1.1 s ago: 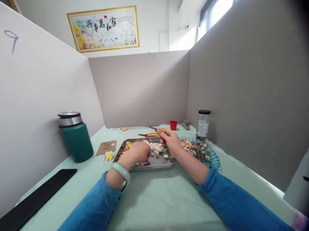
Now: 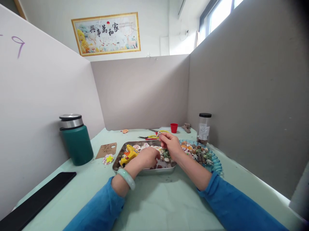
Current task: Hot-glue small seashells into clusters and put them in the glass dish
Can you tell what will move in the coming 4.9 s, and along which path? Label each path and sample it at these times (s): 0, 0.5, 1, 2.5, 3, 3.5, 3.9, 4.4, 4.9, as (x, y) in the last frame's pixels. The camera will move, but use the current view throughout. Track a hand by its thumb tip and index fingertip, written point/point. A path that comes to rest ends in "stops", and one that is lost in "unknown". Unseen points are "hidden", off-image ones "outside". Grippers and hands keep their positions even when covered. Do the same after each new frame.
small seashell: hidden (157, 155) (155, 147) (154, 136) (154, 136) (155, 136) hidden hidden hidden
left hand: (156, 162)/(159, 160) (156, 158)/(158, 158) (153, 153)/(155, 148) (153, 139)/(154, 136) (154, 140)/(154, 138) (153, 140)/(154, 137) (155, 140)/(153, 140) stops

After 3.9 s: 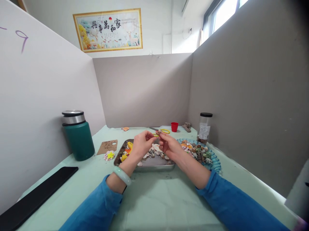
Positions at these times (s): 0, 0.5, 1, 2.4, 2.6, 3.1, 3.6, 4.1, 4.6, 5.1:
left hand: (157, 138)/(154, 138) (159, 137)/(156, 137) (157, 136)/(155, 137) (153, 133)/(153, 136) (153, 134)/(153, 136) (151, 131)/(153, 135) (151, 132)/(152, 135) (153, 134)/(152, 134) (153, 134)/(152, 134) (154, 137)/(152, 137)

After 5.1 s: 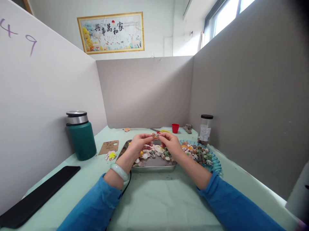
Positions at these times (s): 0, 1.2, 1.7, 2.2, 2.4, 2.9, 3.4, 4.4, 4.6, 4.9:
small seashell cluster: (155, 135) (186, 143) (209, 159) (198, 143) (197, 144) (192, 145) (189, 147) (189, 146) (191, 145) hidden
left hand: (155, 138)/(153, 138) (158, 140)/(155, 140) (160, 140)/(157, 143) (161, 141)/(158, 144) (160, 141)/(158, 144) (159, 141)/(158, 144) (160, 142)/(158, 145) (160, 141)/(158, 144) (160, 140)/(157, 143) (157, 138)/(153, 142)
right hand: (159, 137)/(159, 137) (190, 145)/(188, 146) (214, 159)/(211, 161) (202, 143)/(199, 144) (201, 144)/(198, 145) (196, 145)/(193, 146) (191, 148)/(189, 149) (191, 146)/(189, 147) (192, 143)/(191, 147) (194, 142)/(190, 143)

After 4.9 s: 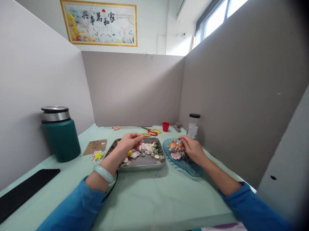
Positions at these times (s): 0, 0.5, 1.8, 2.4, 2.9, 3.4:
yellow hot glue gun: (129, 153) (129, 153) (157, 129) (158, 129) (152, 133) (149, 135)
left hand: (146, 137)/(142, 141) (134, 138)/(136, 138) (148, 144)/(149, 140) (132, 152)/(134, 152) (124, 143)/(126, 144) (122, 150)/(124, 150)
right hand: (183, 140)/(179, 141) (181, 142)/(178, 144) (147, 135)/(141, 139) (150, 138)/(149, 140) (149, 148)/(148, 149) (148, 151)/(144, 144)

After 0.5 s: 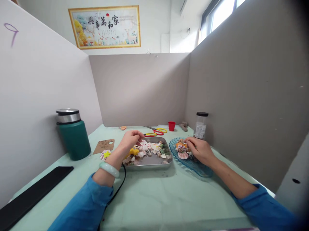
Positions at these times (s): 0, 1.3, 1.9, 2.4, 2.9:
yellow hot glue gun: (133, 153) (163, 128) (164, 129) (158, 133) (155, 134)
left hand: (140, 138)/(143, 138) (155, 143)/(156, 139) (139, 152)/(141, 151) (130, 143)/(132, 143) (129, 149)/(131, 150)
right hand: (188, 141)/(185, 143) (153, 134)/(147, 138) (156, 137)/(156, 139) (155, 148)/(154, 149) (154, 150)/(151, 143)

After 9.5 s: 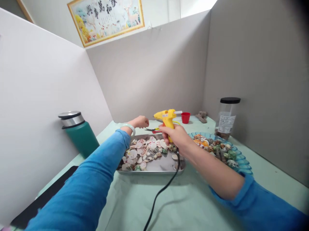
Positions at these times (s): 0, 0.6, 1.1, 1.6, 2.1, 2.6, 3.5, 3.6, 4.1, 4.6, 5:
yellow hot glue gun: (167, 118) (155, 88) (128, 94) (166, 111) (161, 132) (166, 131) (174, 129) (175, 129) (173, 135) (170, 132) (172, 131)
left hand: (147, 127)/(148, 127) (146, 134)/(149, 133) (144, 141)/(146, 142) (158, 126)/(161, 126) (146, 130)/(147, 128) (160, 117)/(161, 116) (152, 139)/(155, 142) (153, 140)/(155, 141) (147, 146)/(151, 145) (150, 147)/(152, 148) (155, 148)/(160, 149)
right hand: (160, 128)/(162, 129) (153, 96)/(148, 99) (125, 102)/(124, 104) (160, 118)/(161, 116) (153, 142)/(157, 149) unknown

